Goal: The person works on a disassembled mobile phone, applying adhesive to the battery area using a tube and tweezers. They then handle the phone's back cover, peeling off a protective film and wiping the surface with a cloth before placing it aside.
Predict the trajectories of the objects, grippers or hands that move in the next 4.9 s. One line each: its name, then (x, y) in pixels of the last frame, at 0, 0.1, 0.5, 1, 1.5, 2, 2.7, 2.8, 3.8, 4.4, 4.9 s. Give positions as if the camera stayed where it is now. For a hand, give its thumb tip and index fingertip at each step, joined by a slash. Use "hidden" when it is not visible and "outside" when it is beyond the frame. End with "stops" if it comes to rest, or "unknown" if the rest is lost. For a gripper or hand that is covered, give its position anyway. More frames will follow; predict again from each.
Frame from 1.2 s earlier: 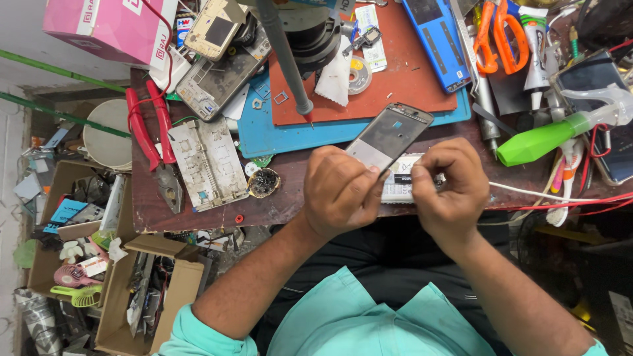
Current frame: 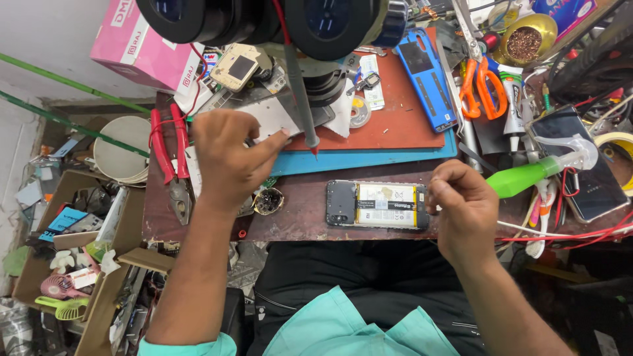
grey and silver phone cover panel: (282, 117) (289, 113) (294, 129) stops
tiny thin metal strip: hidden hidden hidden hidden hidden (416, 240) hidden hidden hidden hidden (446, 170)
left hand: (282, 142)/(288, 137) (293, 146)/(294, 135) (318, 179)/(309, 182) (400, 237)/(399, 225) (397, 260)/(396, 250) (377, 274)/(381, 283) (376, 278)/(384, 274) (376, 276)/(384, 273) (390, 250)/(373, 235) (356, 194)/(351, 189) (359, 202)/(356, 193)
right hand: (435, 183)/(437, 185) (431, 190)/(433, 190) (422, 214)/(425, 212) (406, 229)/(418, 225) (410, 250)/(421, 242) (450, 291)/(443, 264) (413, 305)/(422, 272) (414, 307)/(423, 274) (453, 212)/(453, 196) (449, 184)/(451, 175) (582, 202)/(610, 183)

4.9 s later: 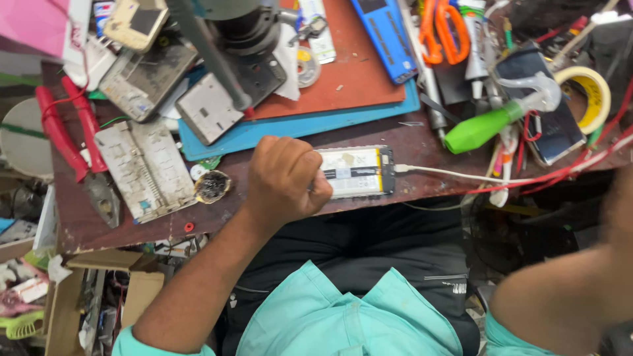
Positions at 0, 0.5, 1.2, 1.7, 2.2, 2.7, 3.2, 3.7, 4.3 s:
roll of cream masking tape: (579, 100) (579, 100) (616, 51) (426, 128) (332, 161) (317, 200) (341, 224) (334, 194) (324, 182)
tiny thin metal strip: (410, 124) (410, 124) (410, 124) (410, 124) (410, 124) (410, 124) hidden hidden (341, 198)
left hand: (319, 172)/(314, 163) (313, 177)/(308, 170) (320, 178)/(314, 172) (328, 194)/(320, 185) (287, 143)/(286, 138) (297, 151)/(290, 155) (322, 185)/(315, 176) (316, 162)/(303, 160) (312, 163)/(292, 166)
right hand: (548, 145)/(576, 121) (377, 269)/(359, 254) outside/(622, 29) (499, 112)/(467, 124) (376, 149)/(353, 167) (424, 131)/(431, 123) (409, 123)/(425, 130) (400, 158)/(397, 150) (351, 203)/(354, 184)

